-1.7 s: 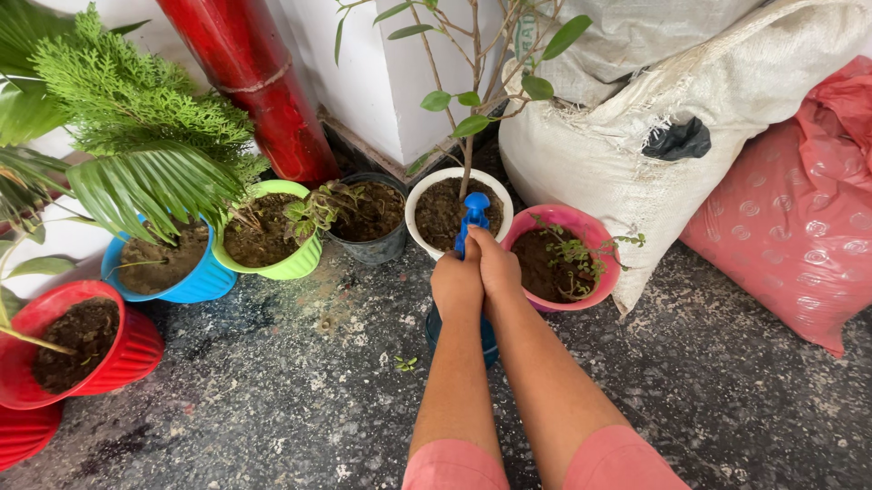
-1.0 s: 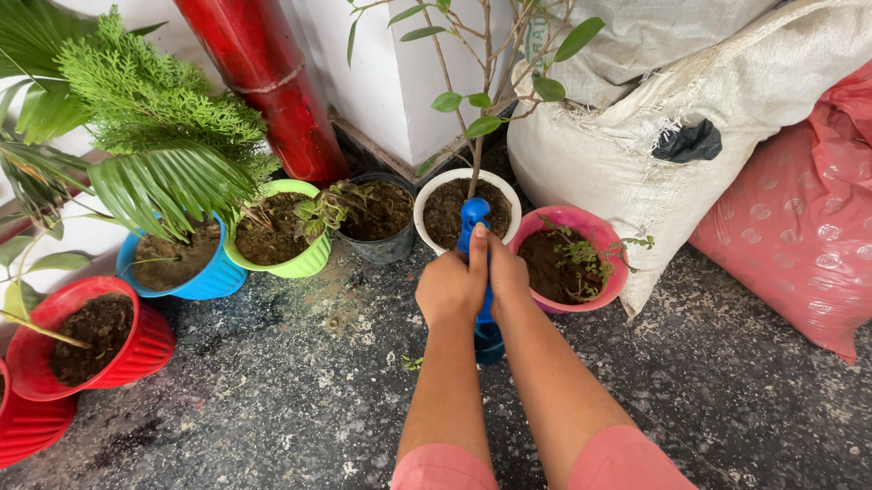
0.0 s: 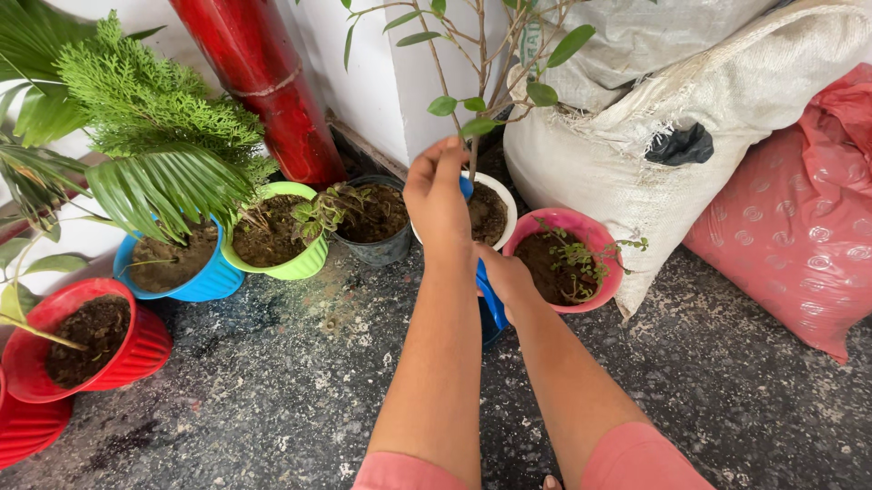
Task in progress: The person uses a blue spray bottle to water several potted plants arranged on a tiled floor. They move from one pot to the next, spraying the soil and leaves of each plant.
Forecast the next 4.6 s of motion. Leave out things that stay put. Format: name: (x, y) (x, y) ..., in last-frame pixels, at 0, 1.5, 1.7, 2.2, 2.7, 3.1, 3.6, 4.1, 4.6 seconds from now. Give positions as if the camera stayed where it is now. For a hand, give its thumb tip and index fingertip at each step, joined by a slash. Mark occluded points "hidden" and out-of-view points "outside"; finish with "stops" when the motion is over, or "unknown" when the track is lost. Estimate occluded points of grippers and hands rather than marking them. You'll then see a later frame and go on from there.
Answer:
left hand: (454, 143)/(456, 144) (486, 200)/(486, 173) (479, 212)/(483, 182) (492, 188)/(479, 153) (492, 170)/(475, 148) (503, 198)/(495, 161) (510, 155)/(492, 128) (480, 211)/(487, 175) (484, 230)/(483, 180)
right hand: (474, 244)/(473, 274) (484, 245)/(484, 279) (481, 243)/(478, 276) (479, 257)/(484, 277) (477, 256)/(481, 275) (484, 262)/(486, 275) (482, 260)/(487, 275) (484, 245)/(481, 279) (487, 244)/(485, 275)

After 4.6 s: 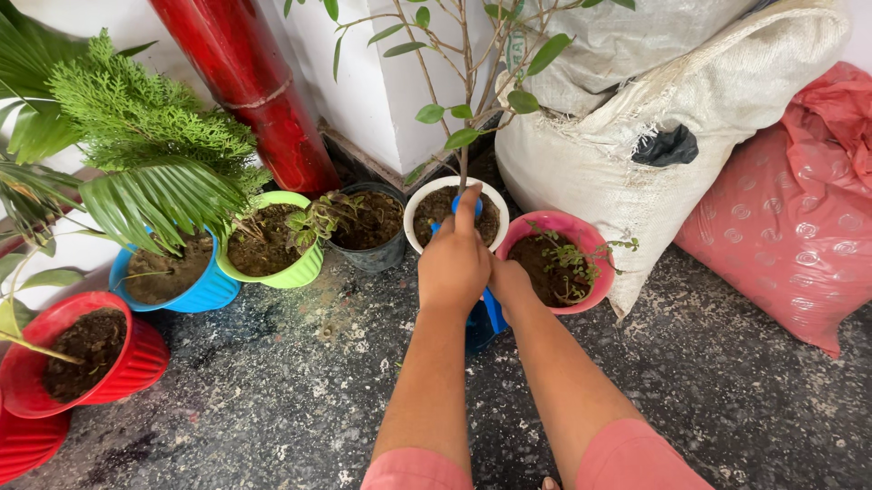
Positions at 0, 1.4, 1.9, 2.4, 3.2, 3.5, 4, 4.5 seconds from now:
blue pump spray bottle: (482, 291) (481, 289) (476, 282) (472, 290) (459, 294) (457, 296) (460, 298) (472, 293)
left hand: (475, 234)/(472, 185) (477, 215)/(463, 164) (467, 172)/(456, 129) (466, 250)/(419, 198) (450, 252)/(446, 277) (443, 248)/(448, 277) (451, 246)/(451, 278) (467, 244)/(464, 273)
right hand: (480, 248)/(479, 279) (476, 249)/(473, 278) (473, 245)/(472, 281) (474, 236)/(475, 260) (450, 242)/(450, 262) (442, 241)/(442, 259) (455, 238)/(448, 263) (470, 235)/(463, 257)

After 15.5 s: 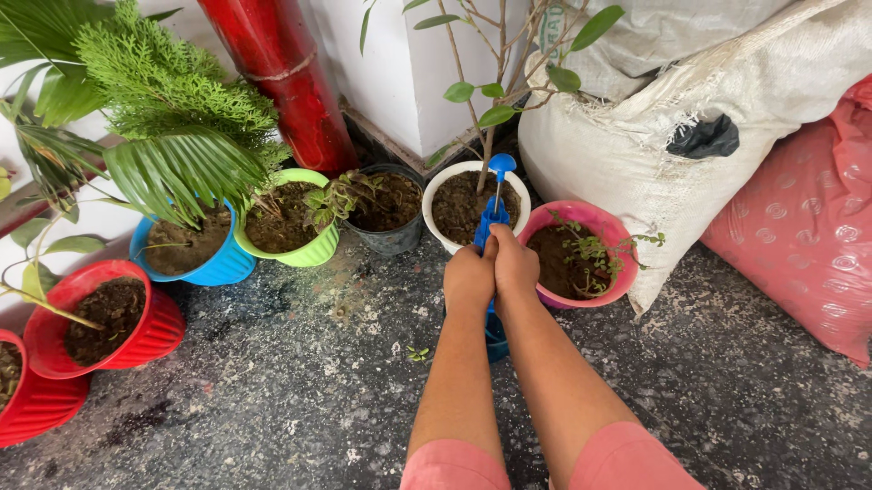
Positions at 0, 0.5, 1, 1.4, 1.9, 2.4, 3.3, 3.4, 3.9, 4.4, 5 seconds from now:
blue pump spray bottle: (488, 275) (493, 271) (468, 270) (410, 268) (390, 285) (393, 285) (403, 277) (404, 279) (411, 288) (407, 281) (401, 276)
left hand: (495, 235)/(486, 261) (503, 235)/(492, 261) (453, 219)/(460, 257) (416, 216)/(422, 253) (383, 232)/(398, 265) (390, 246)/(400, 267) (404, 239)/(403, 256) (407, 242)/(410, 261) (401, 239)/(407, 267) (395, 229)/(413, 262) (390, 233)/(407, 263)
right hand: (498, 225)/(489, 245) (504, 225)/(495, 244) (455, 221)/(449, 251) (420, 221)/(417, 250) (374, 238)/(381, 269) (381, 247)/(382, 264) (397, 236)/(400, 264) (398, 238)/(401, 262) (391, 233)/(396, 266) (385, 232)/(393, 263) (383, 229)/(391, 257)

